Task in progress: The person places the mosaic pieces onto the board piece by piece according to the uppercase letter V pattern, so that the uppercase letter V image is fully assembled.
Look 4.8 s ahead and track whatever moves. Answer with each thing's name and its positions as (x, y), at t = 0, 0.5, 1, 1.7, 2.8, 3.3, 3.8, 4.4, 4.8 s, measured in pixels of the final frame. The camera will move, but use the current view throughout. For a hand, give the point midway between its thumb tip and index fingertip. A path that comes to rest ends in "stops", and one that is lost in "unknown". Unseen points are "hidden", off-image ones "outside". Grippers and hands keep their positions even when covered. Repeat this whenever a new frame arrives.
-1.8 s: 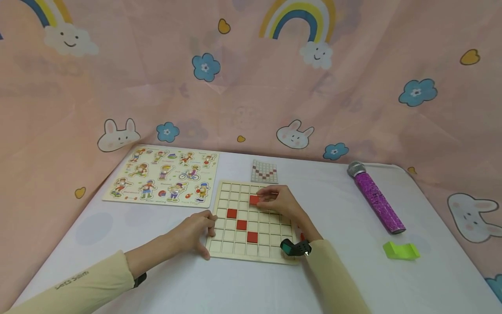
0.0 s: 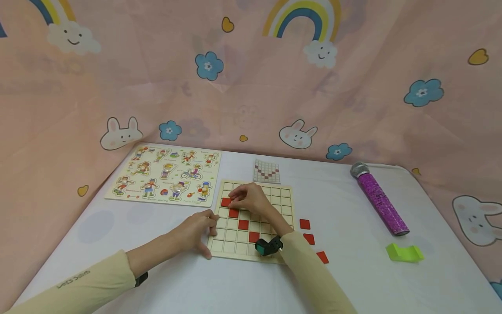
right hand: (236, 201) (238, 199) (235, 198) (248, 195) (292, 197) (308, 206) (313, 220) (313, 221) (318, 216)

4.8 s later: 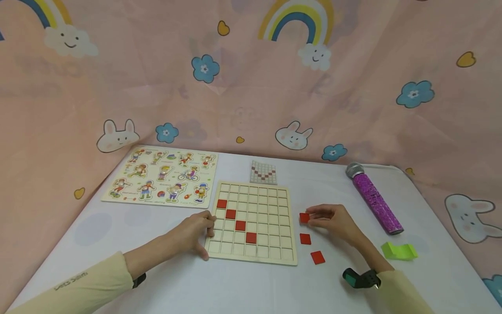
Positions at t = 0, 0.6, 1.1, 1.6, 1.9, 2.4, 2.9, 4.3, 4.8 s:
red square mosaic tile: (304, 218) (297, 223) (285, 226) (271, 225) (268, 227) (267, 229) stops
right hand: (315, 215) (308, 220) (296, 222) (282, 223) (278, 225) (276, 227) (274, 227) (294, 224) (314, 231)

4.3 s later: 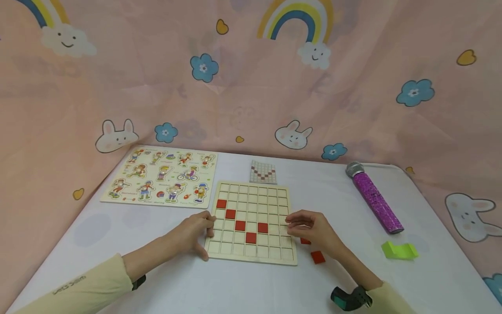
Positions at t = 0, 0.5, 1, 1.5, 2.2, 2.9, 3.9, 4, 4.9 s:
red square mosaic tile: (305, 241) (305, 241) (305, 238) (308, 232) (300, 221) (289, 217) (278, 219) stops
right hand: (294, 224) (314, 231) (314, 235) (318, 230) (311, 219) (299, 213) (288, 215) stops

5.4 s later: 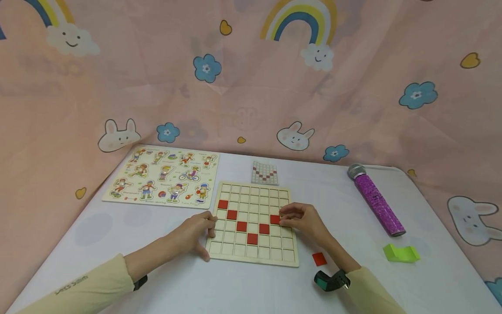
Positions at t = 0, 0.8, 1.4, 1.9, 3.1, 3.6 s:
red square mosaic tile: (319, 259) (319, 259) (319, 260) (320, 246) (304, 220) (290, 211)
right hand: (287, 216) (316, 232) (329, 254) (333, 244) (315, 218) (302, 209)

